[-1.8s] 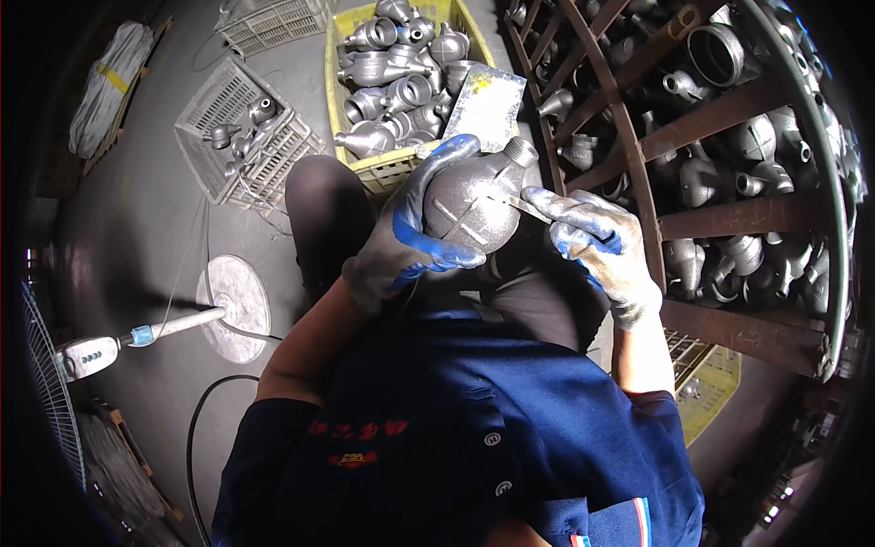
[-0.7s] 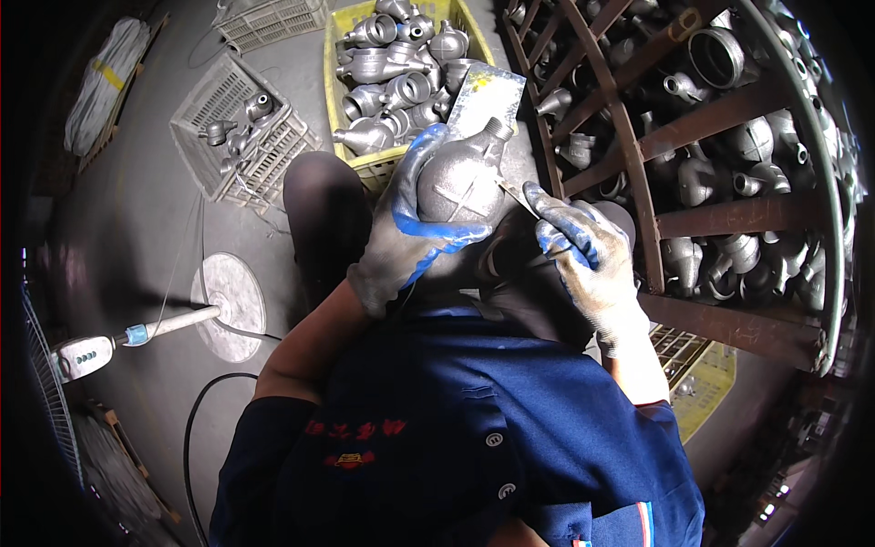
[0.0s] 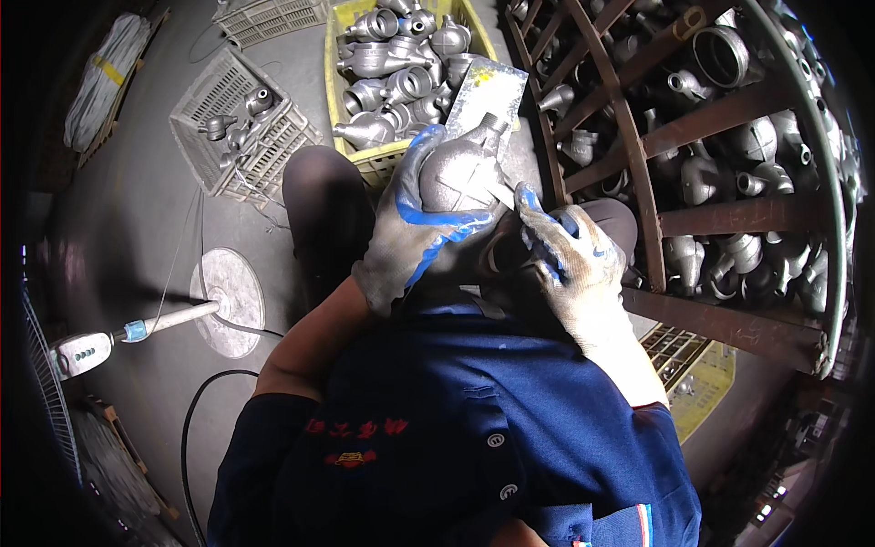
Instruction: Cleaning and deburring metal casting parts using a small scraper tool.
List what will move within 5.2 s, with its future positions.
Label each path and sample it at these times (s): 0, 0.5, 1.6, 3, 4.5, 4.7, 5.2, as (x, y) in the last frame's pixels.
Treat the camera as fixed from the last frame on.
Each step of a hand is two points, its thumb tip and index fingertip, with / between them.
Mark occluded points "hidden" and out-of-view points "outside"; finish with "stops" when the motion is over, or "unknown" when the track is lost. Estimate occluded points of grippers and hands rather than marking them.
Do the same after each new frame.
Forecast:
silver metal valve casting: (461, 175) (461, 176) (464, 174) (471, 181) (477, 193) stops
small flat metal scraper: (505, 196) (497, 202) (505, 215) (522, 212) (535, 208) (535, 208) (570, 194)
left hand: (474, 211)/(448, 136) (478, 213)/(446, 139) (483, 219)/(443, 134) (483, 232)/(460, 137) (489, 245)/(472, 145) stops
right hand: (536, 255)/(526, 210) (535, 256)/(523, 220) (541, 248)/(528, 213) (552, 232)/(536, 215) (574, 236)/(557, 215) (571, 229)/(555, 218) (556, 242)/(553, 201)

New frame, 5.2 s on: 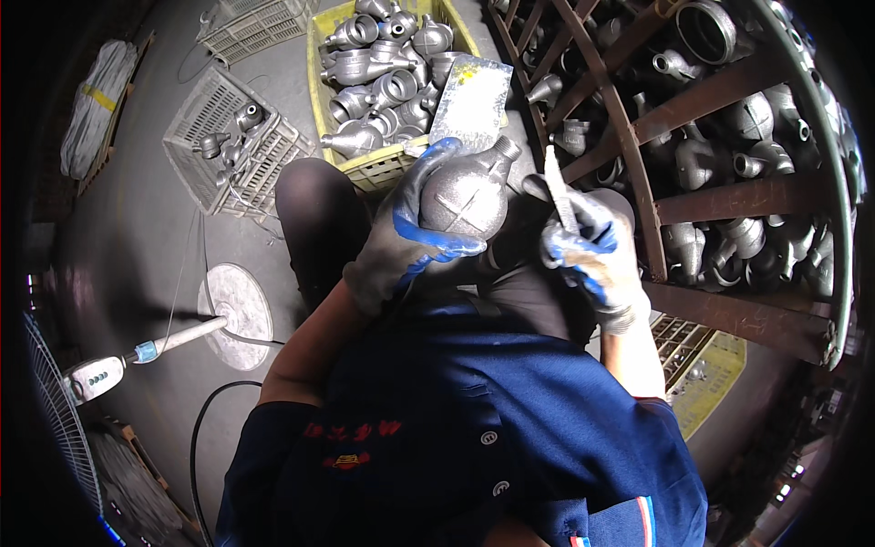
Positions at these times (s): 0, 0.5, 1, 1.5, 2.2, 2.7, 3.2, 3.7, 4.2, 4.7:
small flat metal scraper: (558, 190) (502, 216) (479, 236) (546, 159) (546, 159) (539, 168) (559, 166) (575, 166) (510, 202) (506, 209)
left hand: (477, 250)/(457, 147) (475, 245)/(458, 158) (489, 246)/(475, 167) (488, 251)/(452, 149) (495, 252)/(459, 154) (480, 237)/(454, 152) (491, 263)/(462, 160) (489, 256)/(458, 157) (477, 243)/(446, 146) (478, 244)/(444, 148)
right hand: (546, 241)/(542, 199) (501, 243)/(502, 196) (513, 264)/(499, 231) (501, 208)/(533, 144) (511, 196)/(521, 154) (493, 221)/(525, 157) (520, 196)/(521, 162) (528, 199)/(549, 150) (538, 248)/(535, 210) (535, 248)/(531, 214)

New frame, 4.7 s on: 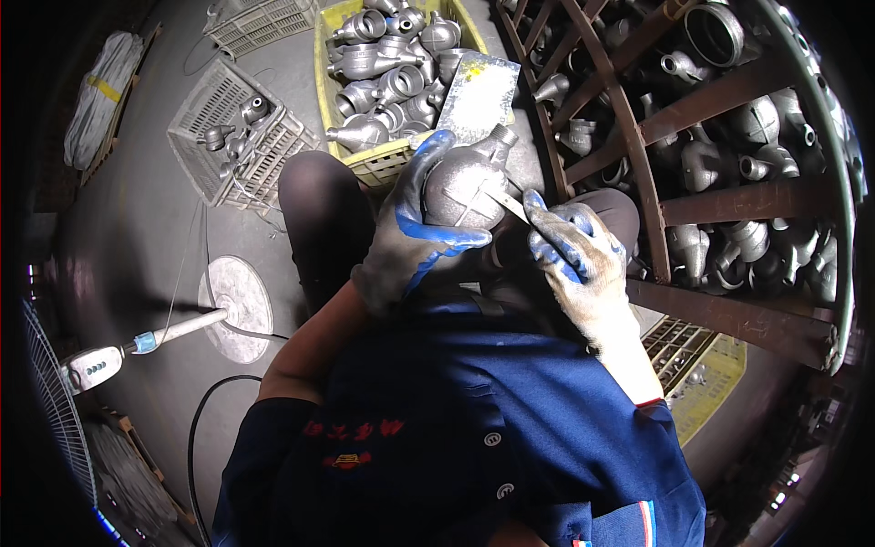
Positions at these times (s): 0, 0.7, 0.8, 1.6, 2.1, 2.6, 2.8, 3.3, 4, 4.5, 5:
small flat metal scraper: (510, 205) (514, 210) (515, 211) (518, 203) (515, 219) (521, 213) (520, 214) (533, 191) (493, 250) (482, 254) (471, 257)
left hand: (481, 239)/(449, 143) (480, 244)/(450, 144) (480, 243)/(449, 145) (486, 247)/(449, 144) (483, 246)/(449, 143) (485, 246)/(447, 141) (486, 245)/(449, 141) (483, 249)/(450, 147) (489, 251)/(463, 154) (486, 241)/(457, 146) (477, 235)/(446, 148)
right hand: (539, 244)/(535, 211) (538, 251)/(527, 216) (536, 251)/(526, 216) (551, 253)/(542, 211) (548, 256)/(537, 228) (552, 242)/(536, 222) (549, 242)/(535, 221) (551, 237)/(543, 206) (514, 255)/(502, 219) (517, 235)/(512, 192) (495, 260)/(481, 223)

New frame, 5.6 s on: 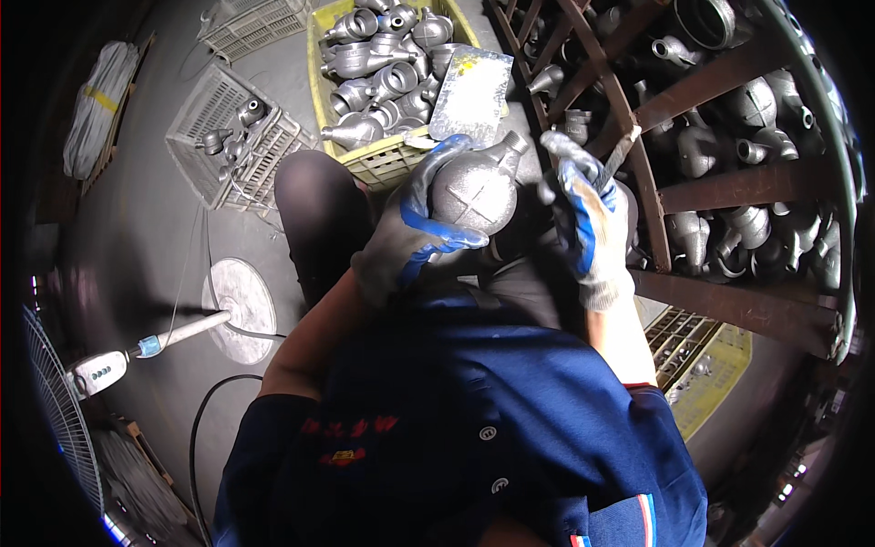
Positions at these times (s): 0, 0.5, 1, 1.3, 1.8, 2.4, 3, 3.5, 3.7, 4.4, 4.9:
silver metal valve casting: (473, 191) (484, 203) (487, 199) (486, 198) (492, 189) (452, 158) (461, 168) (449, 142) (443, 145) (424, 169) (427, 173)
small flat metal scraper: (618, 156) (578, 156) (581, 145) (583, 141) (574, 120) (526, 194) (560, 151) (556, 147) (547, 155) (486, 179) (479, 152)
left hand: (481, 239)/(464, 149) (497, 236)/(489, 159) (501, 237)/(487, 151) (489, 221)/(479, 150) (422, 145)/(477, 148) (380, 164)/(426, 129) (443, 194)/(463, 169) (411, 132)/(433, 115) (386, 124)/(441, 111) (440, 169)/(436, 133) (464, 209)/(431, 139)
right hand: (556, 172)/(549, 150) (525, 176)/(520, 160) (526, 168)/(520, 158) (533, 155)/(522, 134) (539, 140)/(527, 124) (487, 209)/(503, 170) (517, 166)/(521, 144) (522, 160)/(506, 168) (492, 182)/(491, 178) (502, 201)/(503, 152) (476, 190)/(455, 173)

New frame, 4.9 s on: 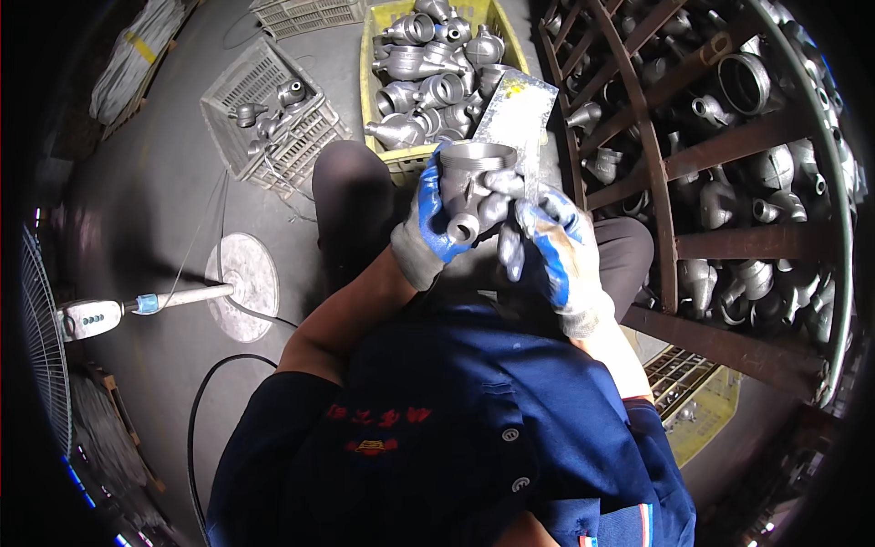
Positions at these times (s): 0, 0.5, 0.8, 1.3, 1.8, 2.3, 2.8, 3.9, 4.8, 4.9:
silver metal valve casting: (474, 185) (473, 187) (472, 182) (468, 181) (471, 186) (479, 187) (482, 190) (488, 196) stops
small flat metal scraper: (530, 175) (564, 171) (539, 193) (520, 207) (512, 213) (527, 207) (519, 223) (538, 181) (546, 181) (547, 181)
left hand: (504, 225)/(482, 154) (445, 163)/(494, 157) (503, 215)/(496, 157) (493, 208)/(501, 178) (468, 189)/(492, 156) (484, 193)/(500, 159) (429, 154)/(495, 156) (455, 175)/(496, 164) (454, 183)/(504, 168) (453, 185)/(504, 168)
right hand: (523, 209)/(504, 190) (549, 208)/(536, 181) (541, 230)/(538, 193) (533, 246)/(532, 217) (549, 242)/(531, 233) (559, 238)/(541, 216) (563, 242)/(543, 230) (508, 211)/(534, 164) (522, 207)/(526, 174) (523, 207)/(527, 174)

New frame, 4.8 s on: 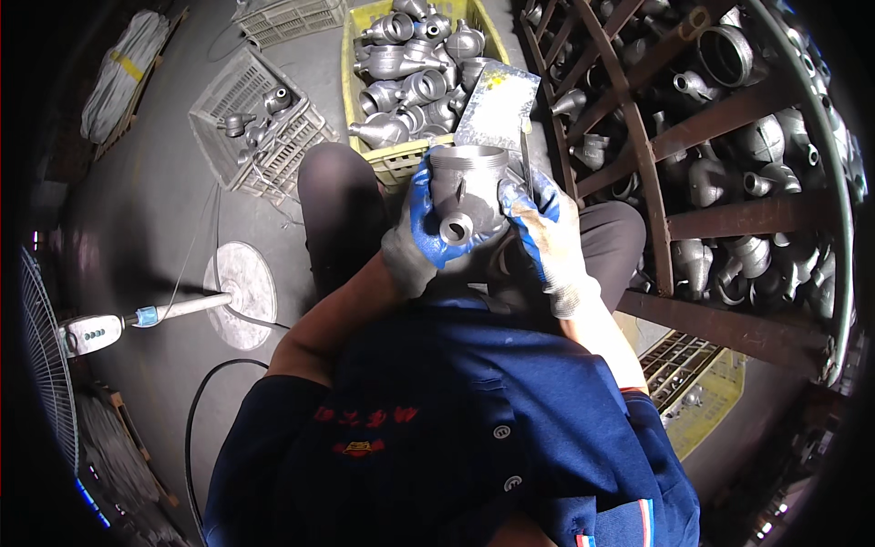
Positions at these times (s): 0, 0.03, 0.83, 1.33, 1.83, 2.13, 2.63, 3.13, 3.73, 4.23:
silver metal valve casting: (468, 190) (468, 190) (453, 181) (458, 178) (455, 169) (480, 163) (489, 163) (479, 166) (492, 161) (503, 150)
small flat metal scraper: (526, 167) (526, 167) (534, 171) (525, 173) (535, 187) (563, 177) (571, 168) (569, 160) (568, 170) (583, 171)
left hand: (429, 175)/(482, 157) (428, 178)/(482, 157) (483, 211)/(470, 165) (434, 164)/(454, 149) (464, 167)/(472, 140) (424, 135)/(457, 136) (407, 146)/(427, 125) (448, 143)/(446, 126) (478, 173)/(464, 108) (493, 184)/(497, 138)
right hand: (503, 195)/(506, 162) (503, 195)/(506, 162) (505, 208)/(510, 177) (503, 199)/(506, 174) (502, 222)/(511, 178) (528, 201)/(528, 178) (554, 191)/(537, 181) (555, 181)/(529, 175) (553, 199)/(550, 195) (559, 196)/(554, 189)

